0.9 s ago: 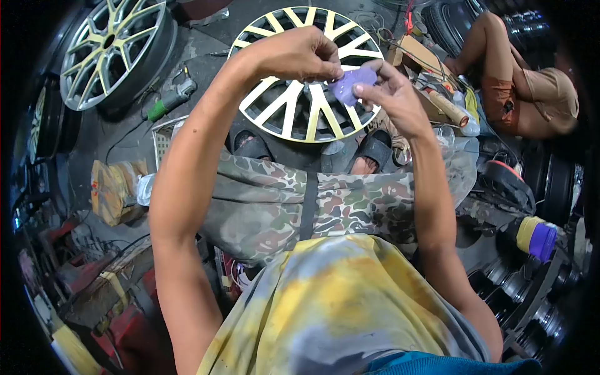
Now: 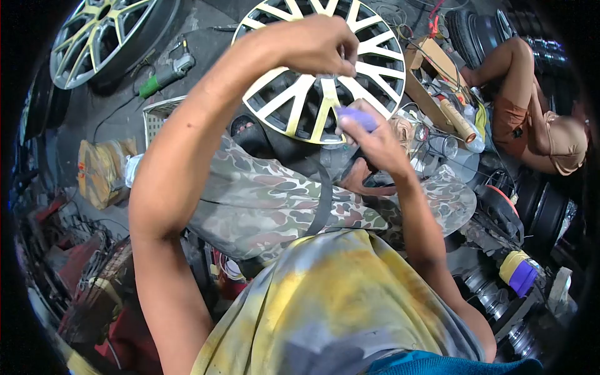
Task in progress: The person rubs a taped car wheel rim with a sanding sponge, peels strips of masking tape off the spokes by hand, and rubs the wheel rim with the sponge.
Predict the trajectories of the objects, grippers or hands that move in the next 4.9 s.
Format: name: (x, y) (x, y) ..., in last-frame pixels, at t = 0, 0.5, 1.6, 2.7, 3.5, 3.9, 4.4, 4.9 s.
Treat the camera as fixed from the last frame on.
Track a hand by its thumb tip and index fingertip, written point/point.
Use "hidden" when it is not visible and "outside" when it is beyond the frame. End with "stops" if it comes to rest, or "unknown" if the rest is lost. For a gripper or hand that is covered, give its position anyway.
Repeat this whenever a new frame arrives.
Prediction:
purple sanding sponge: (356, 118) (312, 134) (307, 136) (303, 133) (306, 135) (302, 132) (311, 136) (329, 123)
left hand: (355, 72)/(339, 65) (240, 34)/(229, 35) (266, 35)/(254, 30) (273, 36)/(264, 29) (277, 39)/(263, 32) (280, 39)/(267, 29) stops
right hand: (340, 117)/(340, 121) (313, 140)/(313, 133) (309, 137)/(309, 137) (307, 135)/(304, 133) (314, 140)/(307, 133) (303, 134)/(302, 133) (313, 138)/(311, 136) (320, 123)/(322, 122)

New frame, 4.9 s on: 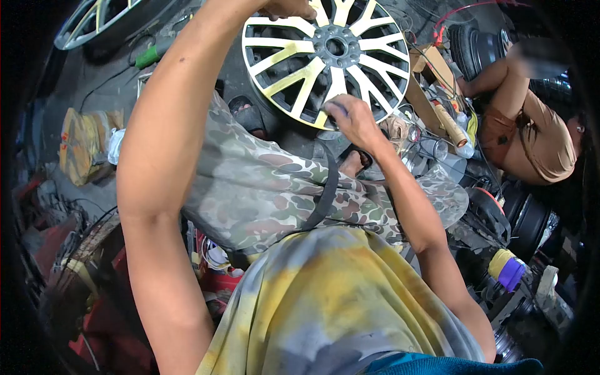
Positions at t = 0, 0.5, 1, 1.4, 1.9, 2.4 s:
purple sanding sponge: (337, 109) (331, 105) (312, 118) stops
left hand: (314, 17)/(295, 7) (300, 16)/(284, 8) (309, 18)/(293, 9) (301, 16)/(288, 10) (288, 16)/(275, 10) (300, 16)/(285, 8)
right hand: (328, 108)/(329, 107) (320, 112)/(323, 113) (312, 119)/(317, 124) (311, 121)/(318, 127) (314, 122)/(319, 126) (307, 121)/(313, 120)

